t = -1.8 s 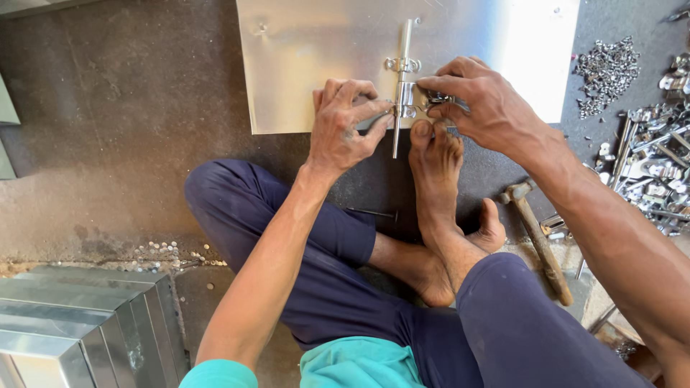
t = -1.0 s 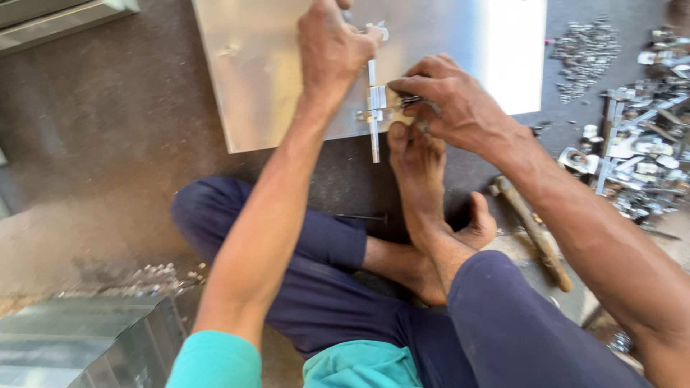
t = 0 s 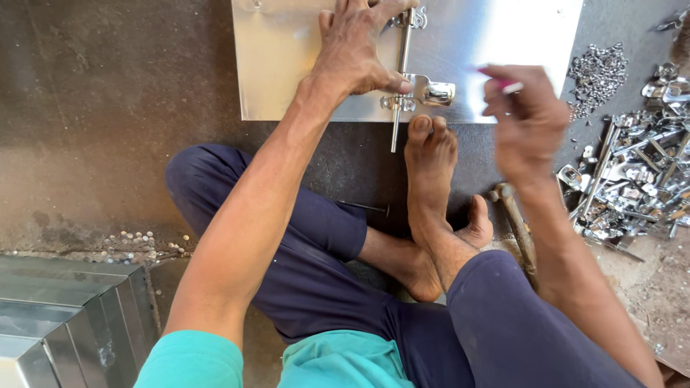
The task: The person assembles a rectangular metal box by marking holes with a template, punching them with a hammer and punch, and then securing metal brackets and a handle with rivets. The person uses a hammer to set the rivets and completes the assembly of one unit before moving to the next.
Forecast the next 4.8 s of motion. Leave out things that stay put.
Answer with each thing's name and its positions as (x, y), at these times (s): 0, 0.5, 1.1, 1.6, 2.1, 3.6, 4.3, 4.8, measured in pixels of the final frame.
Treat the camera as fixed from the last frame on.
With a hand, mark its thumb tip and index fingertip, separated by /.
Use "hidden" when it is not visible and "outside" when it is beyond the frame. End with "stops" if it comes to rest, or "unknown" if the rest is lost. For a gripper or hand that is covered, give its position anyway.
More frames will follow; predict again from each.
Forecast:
pink marker pen: (499, 81) (430, 108) (426, 105) (397, 104) (461, 46) (408, 18) (466, 112) (475, 110)
left hand: (404, 99)/(409, 6) (406, 95)/(404, 7) (406, 94)/(402, 1) (405, 91)/(396, 9) (409, 93)/(409, 2) (406, 91)/(408, 6) (404, 98)/outside (397, 91)/(395, 66)
right hand: (493, 82)/(492, 74) (427, 108)/(432, 97) (415, 105)/(421, 94) (392, 110)/(395, 95) (448, 39)/(449, 43) (403, 22)/(403, 12) (479, 90)/(463, 96) (463, 106)/(468, 97)

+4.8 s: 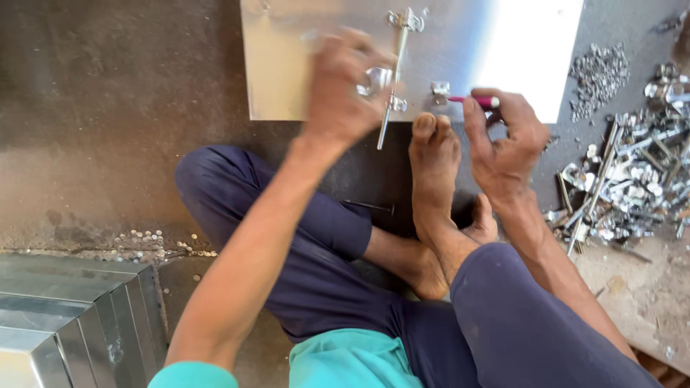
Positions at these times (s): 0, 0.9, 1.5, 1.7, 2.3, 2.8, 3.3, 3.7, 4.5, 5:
shiny sheet-metal box lid: (410, 41) (410, 41) (410, 41) (410, 41) (425, 51) (436, 65) stops
latch rod with hasp handle: (394, 83) (349, 79) (377, 80) (343, 149) (361, 168) stops
small steel saddle bracket: (406, 20) (406, 20) (405, 30) (404, 141) (412, 164) (412, 164) hidden hidden hidden hidden
small steel latch staple: (440, 93) (436, 94) (437, 94) (437, 92) (516, 143) stops
pink marker pen: (473, 101) (451, 89) (508, 143) stops
flat-headed steel punch: (371, 207) (371, 207) (371, 207) (371, 207) (371, 207) (371, 207) (368, 213) (382, 117) (418, 101) (442, 90)
wooden-handled hammer: (518, 227) (518, 227) (518, 227) (518, 227) (518, 227) (518, 227) (518, 227) (527, 227) (514, 167) (531, 170)
left hand: (399, 87)/(396, 63) (427, 104)/(430, 84) (386, 73)/(392, 16) (371, 170)/(393, 138) (315, 105)/(329, 112) (333, 127)/(339, 120) (369, 216)/(372, 198) (398, 123)/(396, 112) (429, 107)/(432, 93) (444, 109)/(449, 95)
right hand: (462, 99)/(467, 90) (450, 90)/(455, 82) (467, 151)/(485, 124) (446, 106)/(456, 88) (566, 105)/(555, 118) (555, 124)/(548, 135) (525, 189)/(536, 182) (525, 259)/(535, 256) (533, 228)/(529, 218) (535, 239)/(544, 212)

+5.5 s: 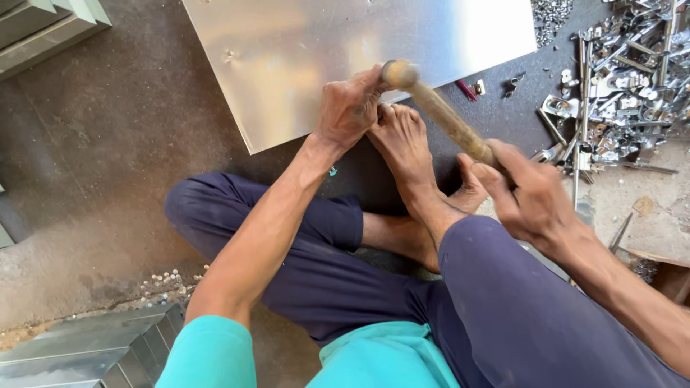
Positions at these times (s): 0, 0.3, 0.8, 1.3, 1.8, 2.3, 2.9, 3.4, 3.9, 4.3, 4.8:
shiny sheet-metal box lid: (361, 38) (361, 38) (361, 38) (361, 38) (361, 38) (361, 38) (337, 33) (302, 25) stops
flat-headed steel punch: (385, 80) (388, 87) (406, 45) (402, 48) (409, 66) (413, 65) (184, 94) (251, 40) (336, 24) (335, 23) (354, 14)
wooden-handled hammer: (444, 116) (456, 123) (520, 87) (609, 84) (520, 109) (509, 98) (551, 11) (418, 65) (402, 34) (436, 39) (446, 31)
left hand: (392, 83)/(389, 70) (387, 80)/(392, 59) (408, 58)/(404, 41) (414, 60)/(408, 49) (413, 67)/(413, 47) (420, 69)/(417, 60) (184, 87)/(185, 82) (256, 43)/(255, 27) (336, 33)/(329, 8) (337, 29)/(333, 12) (353, 22)/(352, 15)
right hand: (494, 179)/(493, 158) (493, 177)/(497, 150) (524, 166)/(529, 138) (515, 154)/(513, 144) (522, 175)/(529, 151) (522, 167)/(520, 161) (505, 38)/(533, 37) (446, 121)/(455, 104) (440, 110)/(448, 120) (452, 106)/(447, 87) (461, 112)/(468, 102)

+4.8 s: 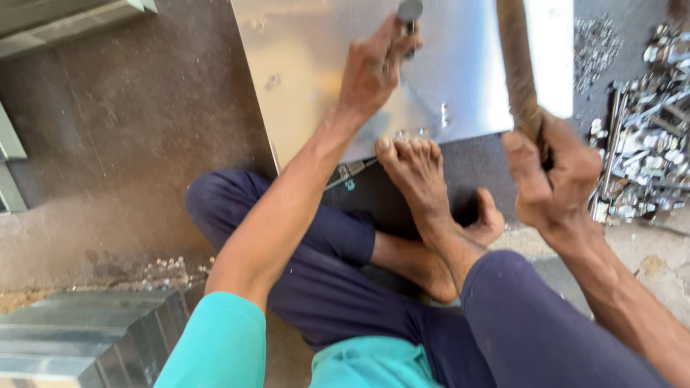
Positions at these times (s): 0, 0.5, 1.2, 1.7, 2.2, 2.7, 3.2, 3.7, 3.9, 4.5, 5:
small steel saddle bracket: (346, 178) (346, 178) (346, 178) (343, 167) (344, 176) (342, 167) (425, 140) (432, 118) (432, 122) (434, 139) (421, 83)
flat-headed steel punch: (410, 26) (417, 37) (363, 199) (376, 178) stops
wooden-handled hammer: (516, 59) (496, 69) (498, 181) (503, 186) stops
left hand: (408, 35)/(409, 27) (414, 36)/(413, 23) (367, 199)/(356, 176) (352, 171)/(328, 128) (348, 177)/(348, 158) (345, 179)/(345, 169) (421, 156)/(424, 142) (425, 141)/(427, 118) (424, 147)/(425, 125) (414, 157)/(415, 142) (397, 86)/(401, 73)
right hand: (514, 141)/(519, 130) (510, 139)/(513, 132) (524, 210)/(541, 188) (528, 143)/(526, 134) (582, 73)/(587, 72) (619, 91)/(620, 82) (626, 85)/(625, 87) (436, 136)/(441, 131) (434, 137)/(437, 131) (436, 134)/(434, 123) (427, 72)/(434, 63)

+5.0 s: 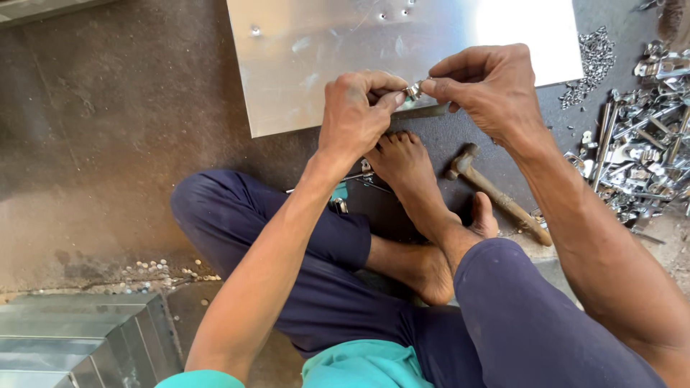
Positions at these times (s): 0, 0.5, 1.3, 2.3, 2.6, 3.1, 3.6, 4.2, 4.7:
shiny sheet-metal box lid: (401, 41) (401, 41) (389, 24) (413, 12) (393, 1) outside (328, 45) (337, 43) (344, 40)
small steel saddle bracket: (414, 92) (400, 86) (385, 96) hidden hidden hidden hidden hidden hidden
wooden-handled hammer: (496, 194) (496, 194) (496, 194) (496, 194) (496, 194) (496, 194) (496, 194) (459, 214) (411, 139)
grey iron anvil block: (423, 111) (423, 111) (423, 111) (423, 111) (423, 111) (379, 98) hidden hidden hidden
left hand: (396, 95)/(401, 83) (383, 82)/(388, 78) (308, 151)/(311, 149) (433, 109)/(437, 111) (395, 68)/(404, 82) outside/(335, 14) (354, 138)/(350, 141) (352, 117)/(344, 100) (354, 114)/(341, 96)
right hand: (428, 83)/(434, 74) (419, 82)/(418, 64) (382, 132)/(384, 101) (440, 81)/(436, 90) (470, 88)/(437, 96) (354, 89)/(395, 55) (455, 109)/(464, 98) (403, 152)/(406, 143) (434, 181)/(433, 177)

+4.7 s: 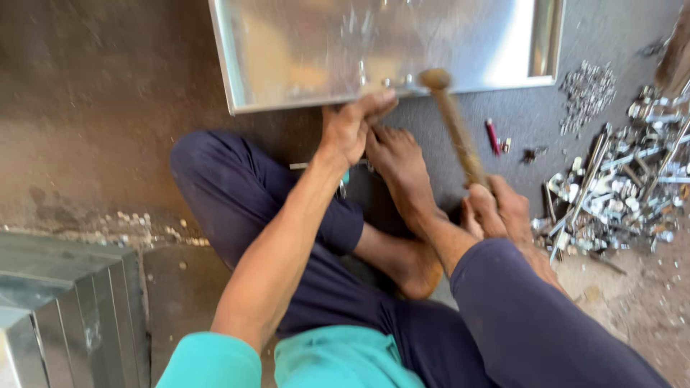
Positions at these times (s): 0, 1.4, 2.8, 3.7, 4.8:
shiny sheet-metal box lid: (388, 27) (416, 8) (451, 32) (407, 11) (407, 11)
wooden-handled hammer: (456, 129) (572, 21) (679, 255) (541, 199) (541, 199)
left hand: (385, 100)/(374, 81) (417, 67)/(407, 68) (418, 96)/(403, 73) (544, 166)/(546, 170) (507, 147)/(507, 132)
right hand: (450, 180)/(448, 177) (494, 75)/(527, 61) (383, 160)/(379, 142) (578, 169)/(583, 167) (526, 157)/(528, 153)

